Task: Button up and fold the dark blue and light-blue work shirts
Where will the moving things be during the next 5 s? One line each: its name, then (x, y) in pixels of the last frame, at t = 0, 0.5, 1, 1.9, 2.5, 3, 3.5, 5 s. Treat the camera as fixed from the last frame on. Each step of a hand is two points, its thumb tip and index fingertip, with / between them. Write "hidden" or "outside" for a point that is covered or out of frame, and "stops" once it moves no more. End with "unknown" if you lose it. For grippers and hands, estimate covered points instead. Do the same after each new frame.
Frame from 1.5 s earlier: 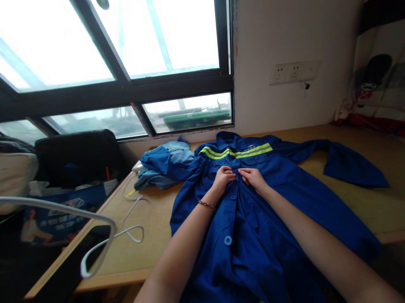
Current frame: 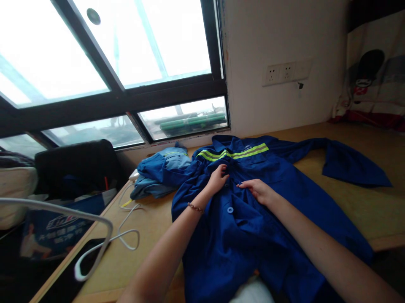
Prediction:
left hand: (229, 177)/(229, 167) (230, 195)/(229, 190) (230, 190)/(227, 192) (230, 190)/(229, 190) (232, 191)/(226, 187) (231, 190)/(225, 186) (229, 192)/(223, 186) (230, 194)/(228, 183)
right hand: (241, 187)/(239, 185) (239, 188)/(236, 189) (233, 189)/(231, 188) (235, 187)/(233, 185) (233, 193)/(233, 190) (232, 194)/(230, 189) (232, 195)/(228, 186) (235, 181)/(237, 184)

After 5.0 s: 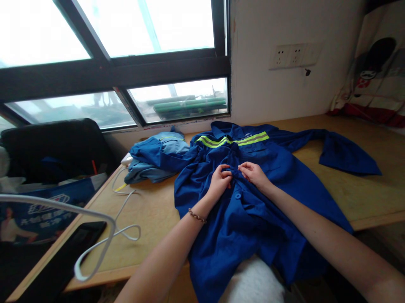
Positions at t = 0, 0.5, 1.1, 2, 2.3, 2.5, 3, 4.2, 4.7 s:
dark blue work shirt with reflective stripes: (251, 187) (250, 172) (250, 172) (247, 176) stops
left hand: (232, 179)/(230, 168) (224, 164)/(227, 150) (232, 185)/(233, 176) (232, 200)/(229, 195) (235, 183)/(230, 180) (234, 183)/(230, 179) (234, 182)/(230, 179) (235, 183)/(226, 174) (235, 178)/(226, 171)
right hand: (239, 166)/(240, 170) (242, 185)/(242, 181) (244, 174)/(242, 173) (248, 178)/(245, 175) (245, 184)/(240, 182) (243, 180)/(237, 178) (242, 176)/(237, 178) (234, 187)/(230, 175) (236, 179)/(230, 172)

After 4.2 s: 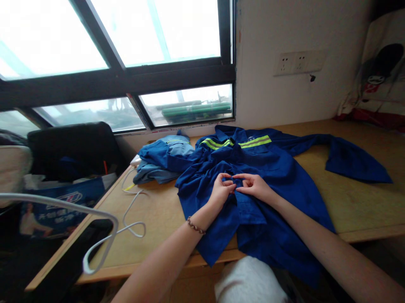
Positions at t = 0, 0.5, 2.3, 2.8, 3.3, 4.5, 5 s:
left hand: (239, 186)/(230, 178) (238, 182)/(230, 174) (251, 210)/(248, 205) (249, 219)/(250, 215) (244, 188)/(239, 188) (245, 185)/(243, 189) (241, 183)/(234, 184)
right hand: (237, 190)/(234, 178) (240, 183)/(234, 175) (261, 170)/(259, 171) unknown

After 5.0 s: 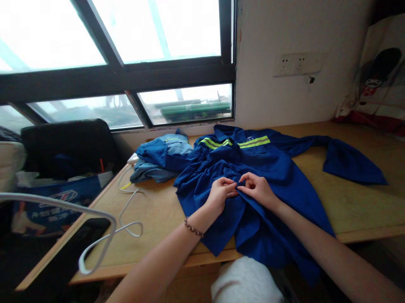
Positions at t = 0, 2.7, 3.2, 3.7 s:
dark blue work shirt with reflective stripes: (249, 182) hidden (269, 241) (255, 202)

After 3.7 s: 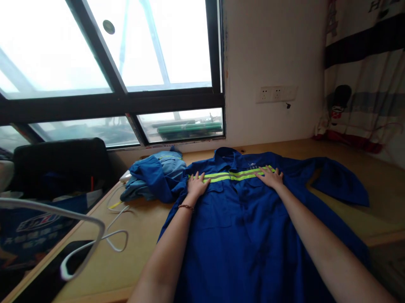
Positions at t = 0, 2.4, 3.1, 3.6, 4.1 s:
left hand: (210, 180)/(204, 174) (212, 173)/(215, 172) (196, 168)/(207, 171) (199, 169)/(207, 172) (206, 171)/(205, 172)
right hand: (257, 175)/(261, 168) (262, 174)/(254, 173) (246, 176)/(241, 174) (237, 184)/(232, 175) (237, 194)/(237, 197)

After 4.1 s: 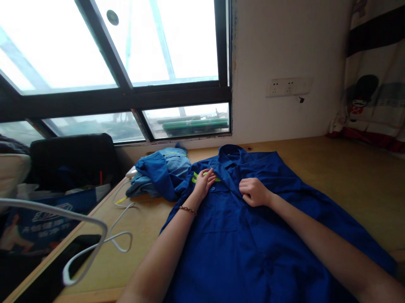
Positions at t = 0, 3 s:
left hand: (212, 169)/(211, 170) (229, 188)/(228, 181)

